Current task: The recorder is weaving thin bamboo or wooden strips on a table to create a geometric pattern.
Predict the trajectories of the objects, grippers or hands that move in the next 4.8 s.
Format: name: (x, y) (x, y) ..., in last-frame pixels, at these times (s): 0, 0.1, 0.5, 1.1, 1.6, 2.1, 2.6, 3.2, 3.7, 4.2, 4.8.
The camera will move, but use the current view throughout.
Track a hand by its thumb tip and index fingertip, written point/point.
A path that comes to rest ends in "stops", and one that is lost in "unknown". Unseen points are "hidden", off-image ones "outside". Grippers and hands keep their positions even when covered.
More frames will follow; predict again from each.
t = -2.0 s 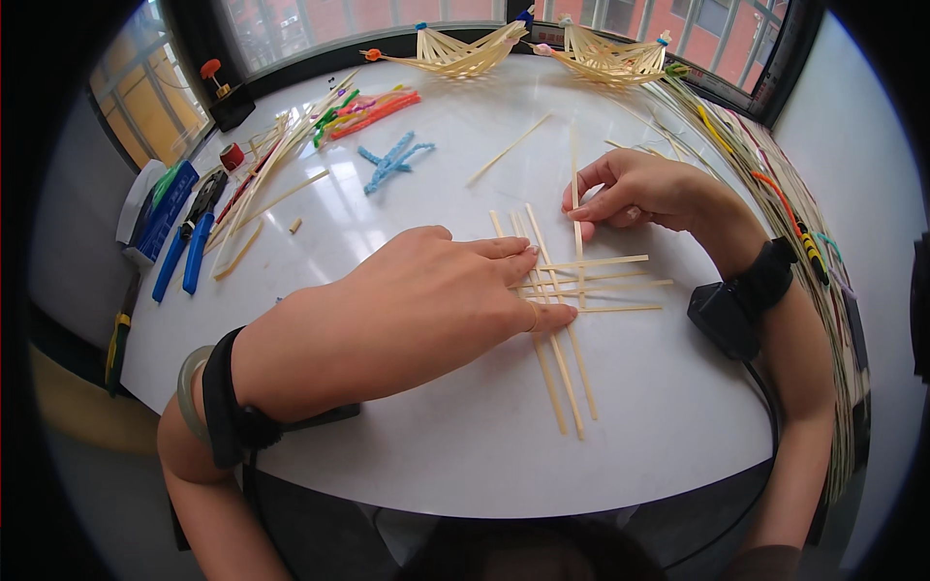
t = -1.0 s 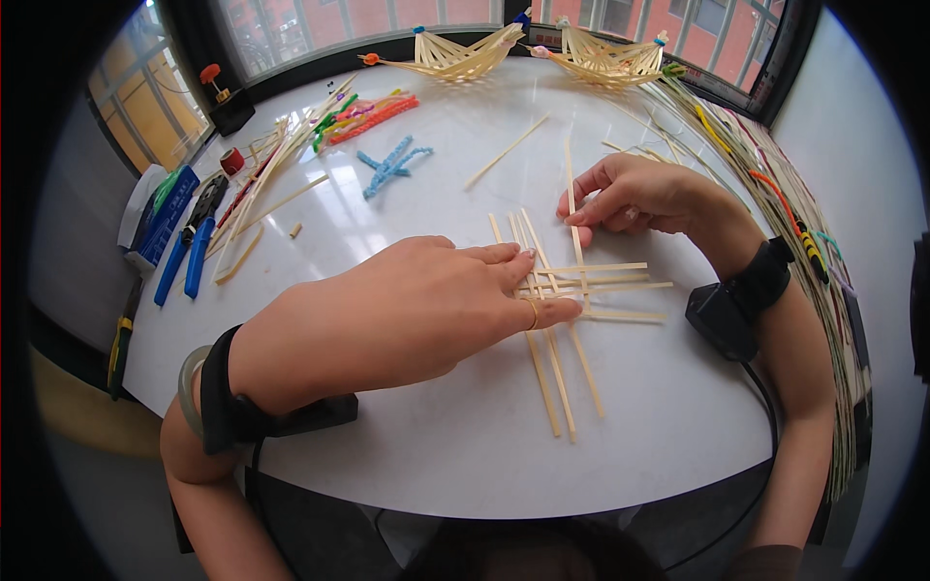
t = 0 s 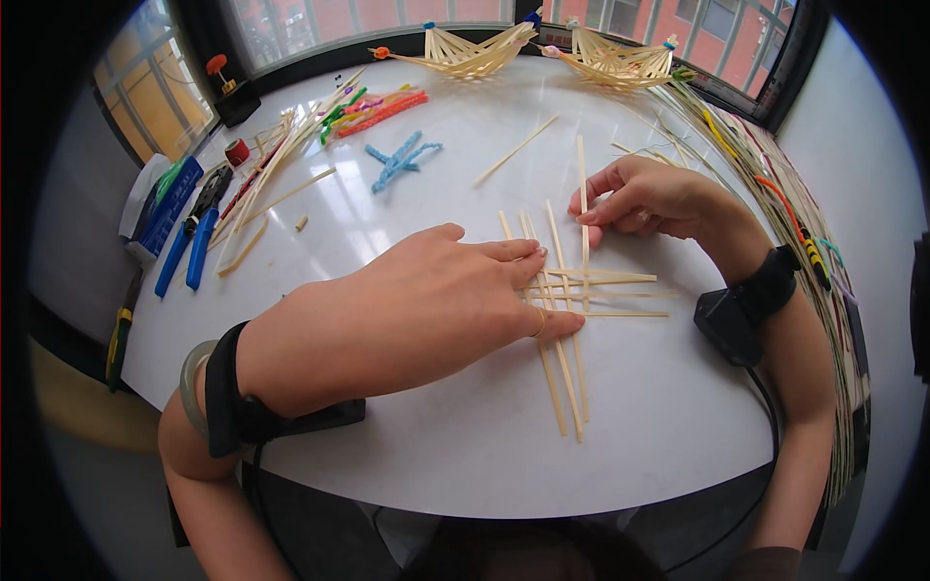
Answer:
thin bamboo strip: (584, 218) (585, 218) (583, 217) (577, 204) (589, 211) (581, 221) (573, 243) (585, 266) stops
left hand: (470, 300)/(571, 324) (472, 299)/(573, 322) (471, 304)/(568, 322) (465, 312)/(565, 324) (462, 306)/(565, 324) (458, 305)/(567, 322) (471, 305)/(561, 324) (469, 305)/(562, 321) (454, 302)/(561, 323) stops
right hand: (589, 220)/(569, 214) (589, 221)/(569, 214) (584, 222)/(573, 216) (572, 247)/(581, 256) (575, 246)/(583, 256) (572, 257)/(585, 268) (599, 255)/(581, 193) (624, 263)/(597, 205) (615, 287)/(625, 266) (621, 275)/(621, 266) (619, 303)/(621, 292)

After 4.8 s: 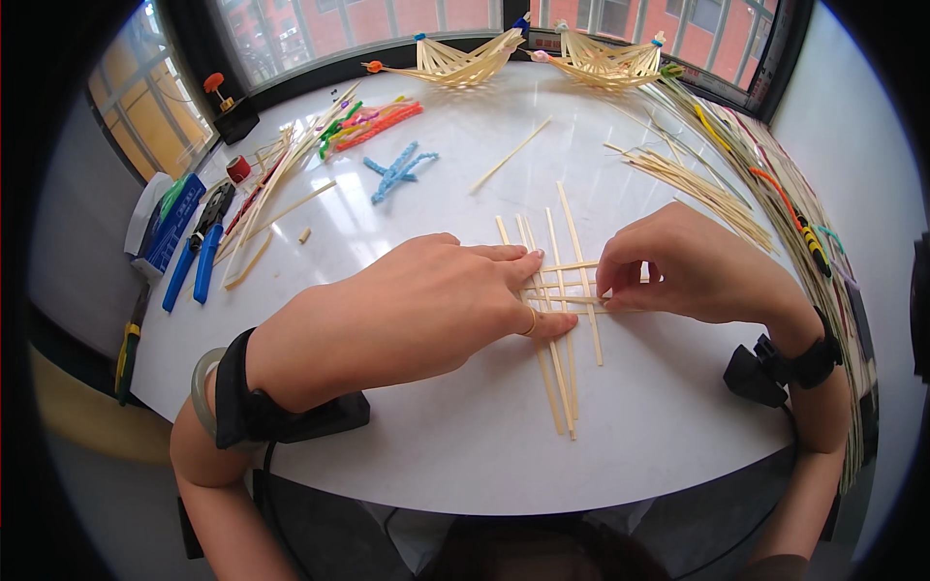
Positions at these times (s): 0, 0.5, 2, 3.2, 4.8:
thin bamboo strip: (581, 270) (583, 284) (583, 301) (675, 248) (742, 328)
left hand: (451, 313)/(557, 326) (451, 312)/(565, 328) (443, 291)/(555, 258) (450, 302)/(566, 320) (446, 279)/(565, 299)
right hand: (616, 300)/(618, 290) (602, 369)/(578, 227) (620, 273)/(591, 216) (665, 250)/(650, 201) (806, 334)/(800, 343)

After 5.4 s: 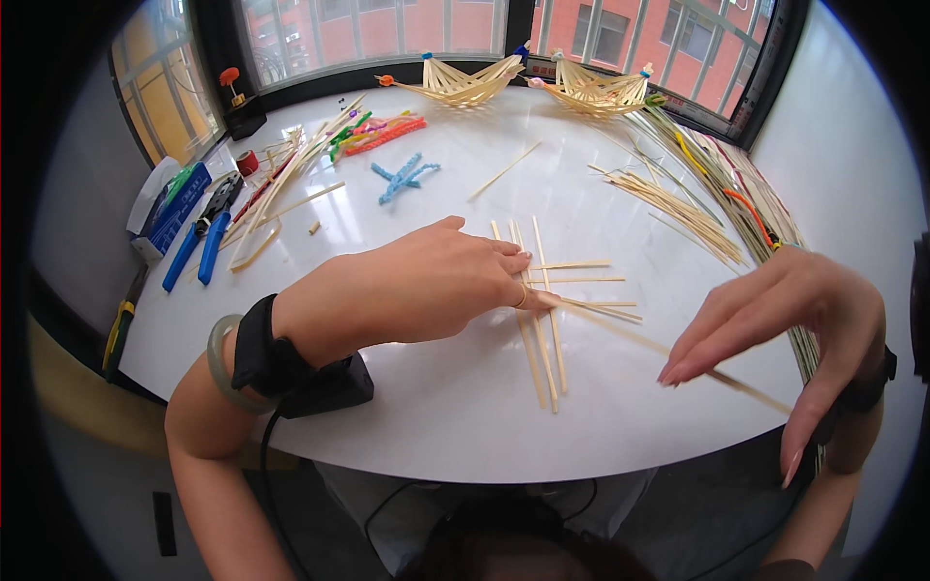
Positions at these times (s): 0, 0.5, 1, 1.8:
thin bamboo strip: (676, 356) (616, 229) (625, 146) (586, 171)
left hand: (456, 285)/(549, 300) (452, 290)/(558, 295) (487, 294)/(545, 299) (490, 306)/(542, 299)
right hand: (751, 468)/(682, 382) (613, 301)/(610, 252) (651, 114)/(623, 122) (574, 183)/(575, 184)

